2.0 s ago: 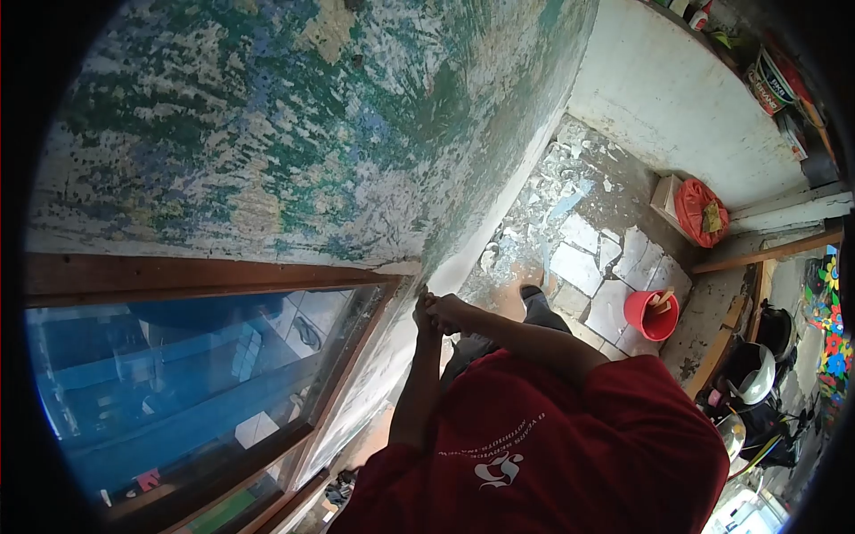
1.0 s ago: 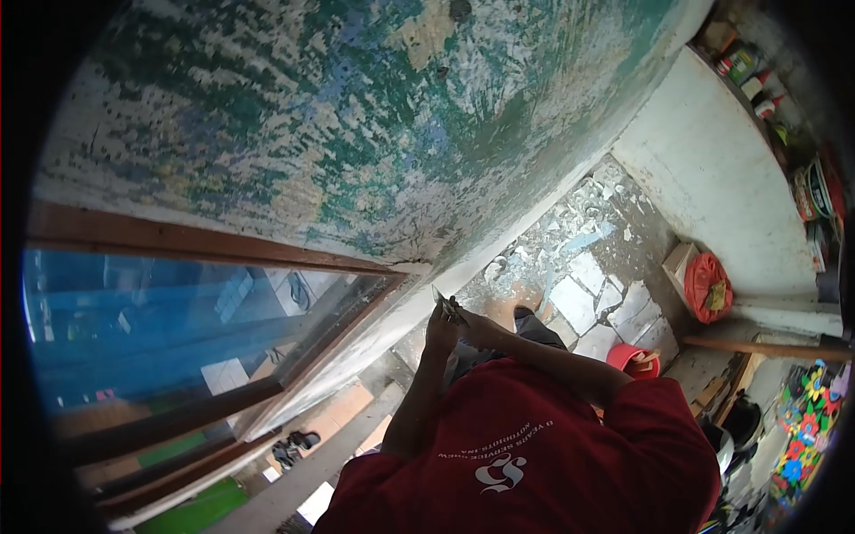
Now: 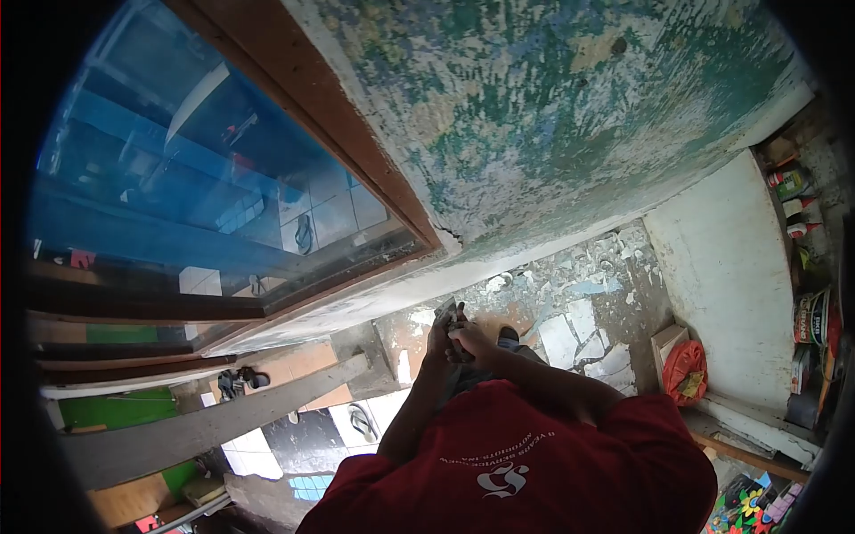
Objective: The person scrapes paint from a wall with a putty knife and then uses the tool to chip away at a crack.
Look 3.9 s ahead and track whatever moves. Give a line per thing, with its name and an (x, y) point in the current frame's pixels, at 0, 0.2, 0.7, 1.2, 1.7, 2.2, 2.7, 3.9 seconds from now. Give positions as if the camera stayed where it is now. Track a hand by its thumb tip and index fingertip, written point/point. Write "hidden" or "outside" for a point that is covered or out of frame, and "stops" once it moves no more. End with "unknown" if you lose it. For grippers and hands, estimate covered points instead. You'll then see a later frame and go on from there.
metal putty knife: (450, 311) (425, 297) (423, 280) (422, 279) (430, 277) (437, 275) (439, 273) (444, 272)
left hand: (448, 312)/(463, 306) (428, 297)/(435, 303) (428, 282)/(432, 289) (426, 282)/(431, 290) (434, 277)/(435, 286) (438, 277)/(439, 287) stops
right hand: (449, 334)/(448, 330) (427, 320)/(427, 312) (424, 300)/(424, 305) (424, 300)/(422, 307) (431, 297)/(429, 300) (438, 295)/(433, 293) (437, 296)/(433, 292) (442, 290)/(438, 285)

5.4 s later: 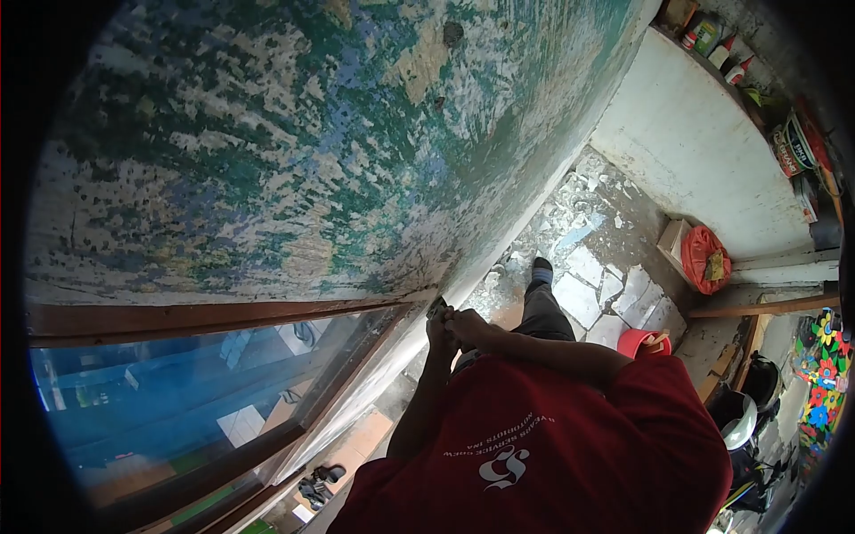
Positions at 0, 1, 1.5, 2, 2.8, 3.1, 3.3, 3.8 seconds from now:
metal putty knife: (438, 307) (459, 286) (536, 196) (617, 94) (612, 96) (603, 115) (598, 126) (600, 127)
left hand: (446, 307)/(447, 313) (470, 283)/(467, 289) (544, 200)/(543, 204) (609, 107)/(619, 113) (610, 106)/(611, 109) (597, 123)/(600, 126) (594, 133)/(595, 135) (596, 136)/(597, 137)
right hand: (449, 324)/(449, 334) (480, 311)/(488, 316) (560, 205)/(564, 225) (644, 107)/(641, 112) (624, 105)/(620, 103) (614, 121)/(614, 120) (606, 131)/(603, 129) (613, 134)/(609, 134)

